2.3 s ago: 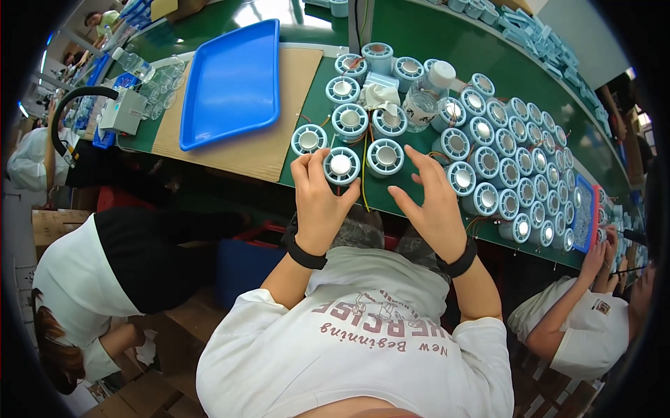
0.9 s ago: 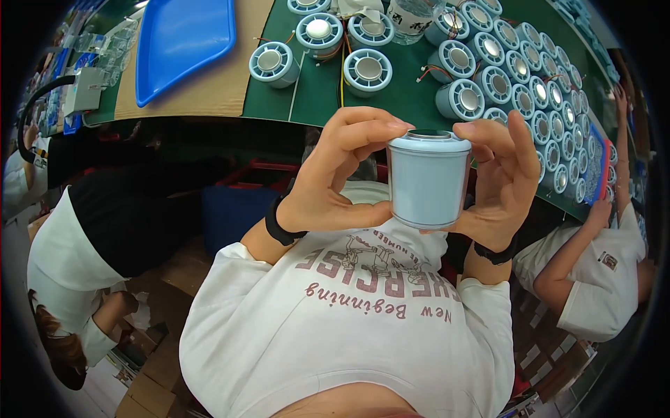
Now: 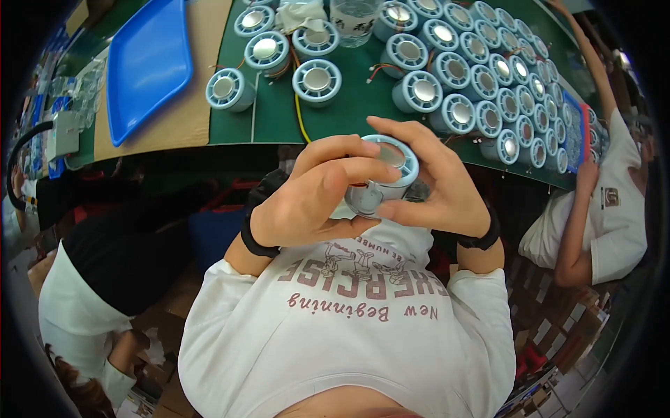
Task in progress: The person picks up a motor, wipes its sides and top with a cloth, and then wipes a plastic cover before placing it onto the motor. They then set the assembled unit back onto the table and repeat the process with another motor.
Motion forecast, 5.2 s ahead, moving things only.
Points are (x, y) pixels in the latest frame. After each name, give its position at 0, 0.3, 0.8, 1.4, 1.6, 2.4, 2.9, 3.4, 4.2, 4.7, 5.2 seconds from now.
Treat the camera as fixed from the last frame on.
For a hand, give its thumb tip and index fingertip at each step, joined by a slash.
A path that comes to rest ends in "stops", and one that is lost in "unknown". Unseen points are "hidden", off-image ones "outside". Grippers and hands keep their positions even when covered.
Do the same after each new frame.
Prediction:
light blue cylindrical motor: (382, 175) (529, 104) (547, 105) (565, 141) (551, 102) (544, 72) stops
light blue cylindrical motor: (229, 90) (229, 90) (229, 90) (210, 90) (247, 91) (246, 124) (414, 170) (414, 173) (392, 165) (287, 132) (260, 159)
clear plastic cover: hidden hidden hidden hidden hidden (253, 131) (414, 179) (413, 183) (392, 175) (291, 138) (266, 167)
left hand: (381, 219)/(341, 146) (288, 128)/(236, 92) (261, 105)/(203, 79) (233, 104)/(183, 88) (266, 102)/(213, 80) (276, 156)/(207, 103) (401, 218)/(389, 105) (394, 205)/(399, 113) (375, 194)/(375, 113) (304, 166)/(262, 100) (294, 192)/(223, 114)
right hand: (390, 216)/(385, 127) (518, 113)/(543, 89) (541, 106)/(562, 98) (552, 152)/(576, 138) (545, 106)/(563, 98) (537, 140)/(560, 106) (418, 201)/(433, 121) (413, 225)/(436, 135) (460, 298)/(413, 230) (319, 42)/(302, 21) (312, 16)/(320, 8)

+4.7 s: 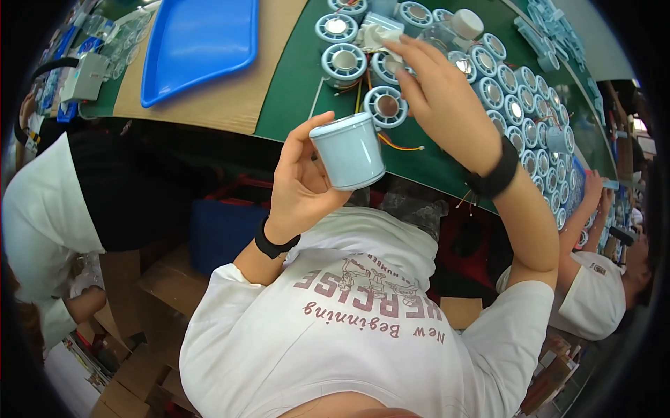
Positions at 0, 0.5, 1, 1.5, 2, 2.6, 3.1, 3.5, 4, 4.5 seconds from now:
light blue cylindrical motor: (349, 152) (334, 173) (372, 179) (408, 199) (418, 199) (423, 192) (430, 197) (425, 199) (412, 190) (376, 186)
white wiping cloth: (378, 39) (386, 54) (386, 150) (461, 227) (435, 244) (471, 221) (483, 213) (458, 240) (425, 253) (418, 210)
clear plastic cover: (351, 158) (336, 183) (372, 187) (408, 207) (419, 206) (423, 200) (430, 207) (427, 209) (414, 198) (379, 199)
left hand: (355, 186)/(332, 114) (353, 211)/(305, 119) (377, 207)/(374, 133) (406, 226)/(417, 160) (419, 225)/(432, 166) (420, 221)/(434, 152) (427, 230)/(439, 158) (425, 244)/(429, 155) (422, 250)/(416, 148) (391, 193)/(376, 133)
right hand: (397, 76)/(386, 51) (397, 49)/(403, 44) (405, 184)/(396, 165) (467, 236)/(467, 208) (447, 255)/(440, 241) (489, 237)/(488, 220) (490, 235)/(500, 211) (468, 258)/(468, 240) (441, 256)/(435, 244) (424, 218)/(424, 201)

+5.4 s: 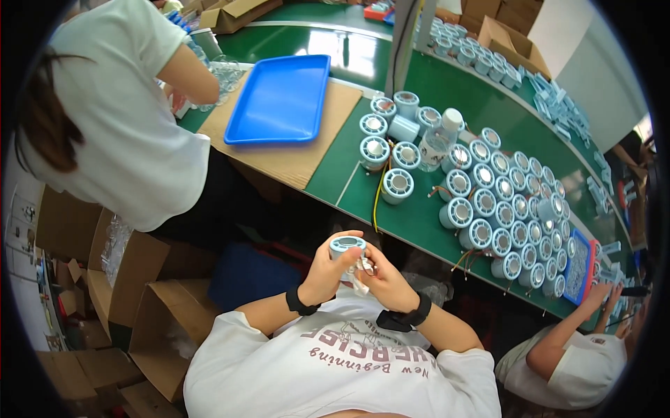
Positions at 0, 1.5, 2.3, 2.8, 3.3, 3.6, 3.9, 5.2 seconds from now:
light blue cylindrical motor: (347, 254) (419, 219) (469, 196) (447, 203) (418, 234) (424, 227) (422, 229) (260, 120)
white wiping cloth: (361, 274) (451, 221) (457, 225) (460, 228) (448, 221) (446, 221) (419, 266) hidden
clear plastic cover: hidden (392, 229) (338, 164) (286, 123) (291, 126) stops
left hand: (358, 251)/(359, 237) (401, 256)/(398, 201) (347, 181)/(326, 146) (296, 131)/(266, 105) (394, 265)/(427, 204) (409, 259)/(424, 196) (406, 263)/(418, 197) (262, 131)/(252, 109)
right hand: (355, 275)/(354, 242) (424, 220)/(429, 201) (487, 187)/(477, 180) (457, 195)/(455, 189) (442, 205)/(433, 203) (455, 231)/(451, 209) (437, 278)/(427, 254) (499, 189)/(491, 181)

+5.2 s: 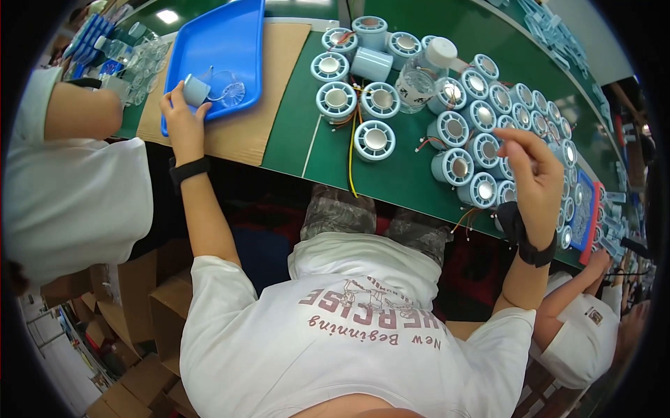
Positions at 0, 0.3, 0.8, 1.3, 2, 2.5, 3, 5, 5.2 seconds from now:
light blue cylindrical motor: (374, 141) (374, 141) (378, 141) (381, 179) (410, 227) (417, 226) (417, 219) (374, 209) (377, 226)
white wiping cloth: hidden hidden hidden (430, 204) (451, 233) (464, 229) (460, 224) (404, 231) (408, 241)
clear plastic cover: hidden hidden hidden (383, 185) (411, 236) (417, 237) (416, 228) hidden hidden
left hand: (202, 100)/(182, 82) (206, 109)/(198, 94) (393, 161)/(362, 128) (369, 176)/(372, 151) (409, 255)/(421, 180) (402, 256)/(416, 180) (406, 266)/(375, 132) (397, 227)/(377, 169) (404, 253)/(387, 192)
right hand: (513, 148)/(502, 137) (464, 166)/(457, 148) (504, 184)/(501, 165) (398, 212)/(394, 156) (394, 286)/(432, 180) (406, 282)/(448, 188) (417, 233)/(432, 180) (401, 234)/(403, 208) (394, 244)/(400, 197)

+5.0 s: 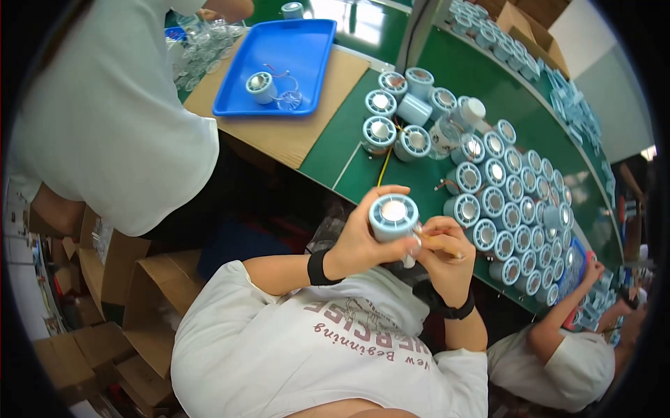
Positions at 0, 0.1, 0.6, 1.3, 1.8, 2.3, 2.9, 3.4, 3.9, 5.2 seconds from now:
light blue cylindrical motor: (394, 220) (394, 236) (391, 232) (344, 267) (377, 239) (399, 205) (407, 204) (401, 202) (394, 228) (406, 175)
white wiping cloth: (412, 249) (414, 258) (411, 247) (360, 286) (395, 257) (405, 215) (409, 220) (419, 226) (416, 234) (511, 213)
clear plastic cover: hidden hidden hidden hidden (374, 249) (395, 210) (401, 212) (398, 209) (378, 227) (225, 91)
left hand: (410, 239)/(400, 192) (411, 265)/(404, 212) (407, 266)/(397, 213) (350, 301)/(362, 257) (383, 246)/(392, 213) (396, 173)/(419, 194) (414, 191)/(422, 201) (407, 191)/(415, 193) (400, 248)/(397, 204) (234, 82)/(216, 83)
right hand: (409, 253)/(416, 227) (401, 259)/(415, 219) (389, 263)/(404, 217) (343, 292)/(348, 243) (386, 252)/(395, 214) (407, 214)/(408, 193) (410, 211)/(407, 200) (430, 217)/(425, 207) (392, 236)/(406, 210) (515, 168)/(509, 155)

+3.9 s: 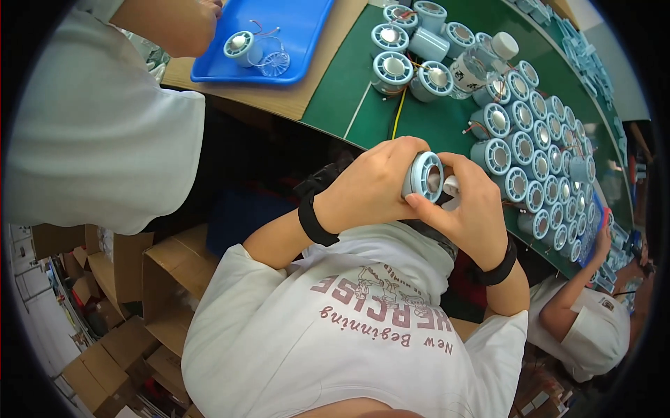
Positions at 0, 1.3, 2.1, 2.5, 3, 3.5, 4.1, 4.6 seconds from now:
light blue cylindrical motor: (421, 178) (430, 116) stops
white wiping cloth: (451, 187) (550, 165) hidden hidden (585, 132) (555, 200) (536, 194) (538, 184)
clear plastic cover: (403, 178) (206, 50) (217, 46) stops
light blue cylindrical motor: hidden hidden (477, 17) (488, 23) (566, 110) (519, 180) (506, 191) (513, 189)
left hand: (431, 202)/(426, 151) (214, 38)/(194, 45) (341, 121)/(353, 111) (353, 150)/(365, 144) (429, 192)/(450, 152) (479, 224)/(484, 137) (467, 238)/(475, 159) (477, 219)/(478, 166)
right hand: (424, 189)/(437, 158) (556, 117)/(545, 101) (514, 48)/(519, 37) (488, 38)/(481, 9) (559, 144)/(551, 79) (525, 230)/(519, 141) (501, 244)/(496, 138) (523, 224)/(497, 154)

